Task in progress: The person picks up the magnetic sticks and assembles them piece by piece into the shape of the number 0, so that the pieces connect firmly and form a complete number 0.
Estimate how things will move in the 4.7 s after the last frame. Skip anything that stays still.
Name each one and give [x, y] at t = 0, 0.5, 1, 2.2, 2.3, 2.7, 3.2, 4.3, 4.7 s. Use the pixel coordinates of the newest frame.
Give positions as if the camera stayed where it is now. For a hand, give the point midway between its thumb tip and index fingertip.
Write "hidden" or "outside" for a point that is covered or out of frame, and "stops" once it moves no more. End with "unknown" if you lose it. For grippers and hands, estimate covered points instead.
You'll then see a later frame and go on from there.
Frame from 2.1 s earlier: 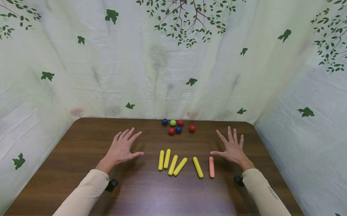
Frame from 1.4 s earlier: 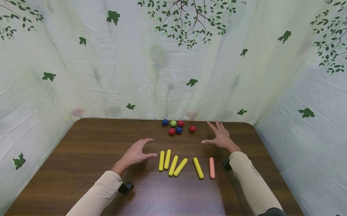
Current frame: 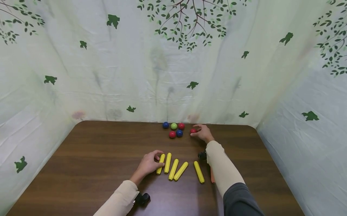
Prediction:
yellow magnetic stick: [160, 164] [160, 163] [158, 156] [178, 143] stops
red magnetic ball: [194, 132] [193, 132] [194, 133] [194, 134] [194, 134] [196, 134] [192, 141] stops
left hand: [159, 159] [158, 160] [155, 155] [173, 143] [173, 142] [172, 142] [173, 142] [173, 142] [169, 142]
right hand: [187, 130] [187, 132] [187, 133] [188, 134] [188, 133] [190, 134] [186, 141] [184, 142] [184, 142]

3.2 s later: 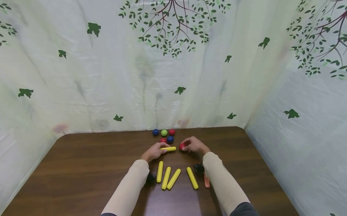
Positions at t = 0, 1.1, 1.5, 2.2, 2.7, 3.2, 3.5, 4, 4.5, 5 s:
red magnetic ball: [163, 141] [163, 141] [163, 141] [163, 141] [163, 141] [160, 143] [153, 147] [153, 153] [154, 153] [155, 150]
left hand: [163, 149] [164, 149] [159, 149] [156, 143] [160, 141] [157, 143] [150, 146] [150, 153] [152, 154] [152, 151]

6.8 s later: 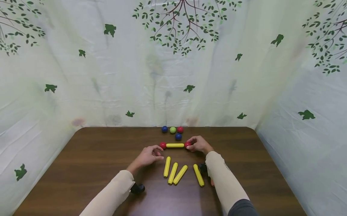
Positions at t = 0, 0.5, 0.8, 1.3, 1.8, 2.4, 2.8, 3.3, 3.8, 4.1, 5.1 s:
yellow magnetic stick: [167, 167] [167, 167] [167, 167] [165, 166] [163, 163] [160, 158] stops
left hand: [158, 155] [163, 162] [164, 162] [161, 163] [160, 159] [157, 154] [156, 153] [156, 155] [156, 156] [157, 156] [157, 145]

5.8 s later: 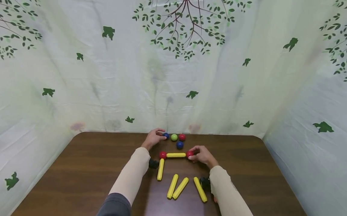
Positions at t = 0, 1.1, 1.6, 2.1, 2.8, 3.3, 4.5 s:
blue magnetic ball: [165, 136] [161, 139] [154, 167] [154, 186] [156, 185] [158, 185] [158, 181]
left hand: [160, 134] [158, 139] [152, 166] [152, 186] [154, 184] [157, 185] [158, 182]

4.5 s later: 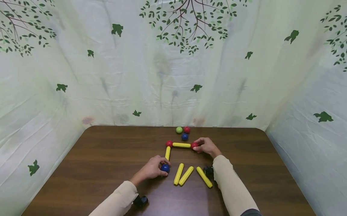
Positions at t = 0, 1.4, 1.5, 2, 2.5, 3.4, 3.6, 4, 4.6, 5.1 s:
yellow magnetic stick: [178, 174] [178, 174] [178, 174] [178, 174] [179, 174] [163, 186] stops
left hand: [164, 170] [165, 171] [165, 170] [172, 166] [177, 169] [160, 182] [158, 183] [158, 182] [155, 176] [162, 141]

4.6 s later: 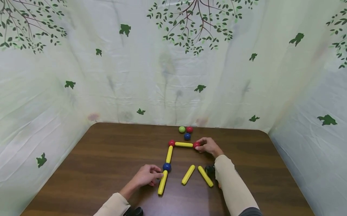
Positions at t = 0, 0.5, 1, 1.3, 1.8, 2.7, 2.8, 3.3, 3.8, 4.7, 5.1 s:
green magnetic ball: [182, 130] [182, 130] [182, 130] [182, 129] [180, 128] [167, 149] [165, 155] [157, 179] [155, 197] [160, 198] [160, 198]
left hand: [157, 173] [166, 139] [176, 124] [178, 128] [177, 127] [163, 150] [162, 155] [153, 180] [152, 198] [156, 200] [158, 198]

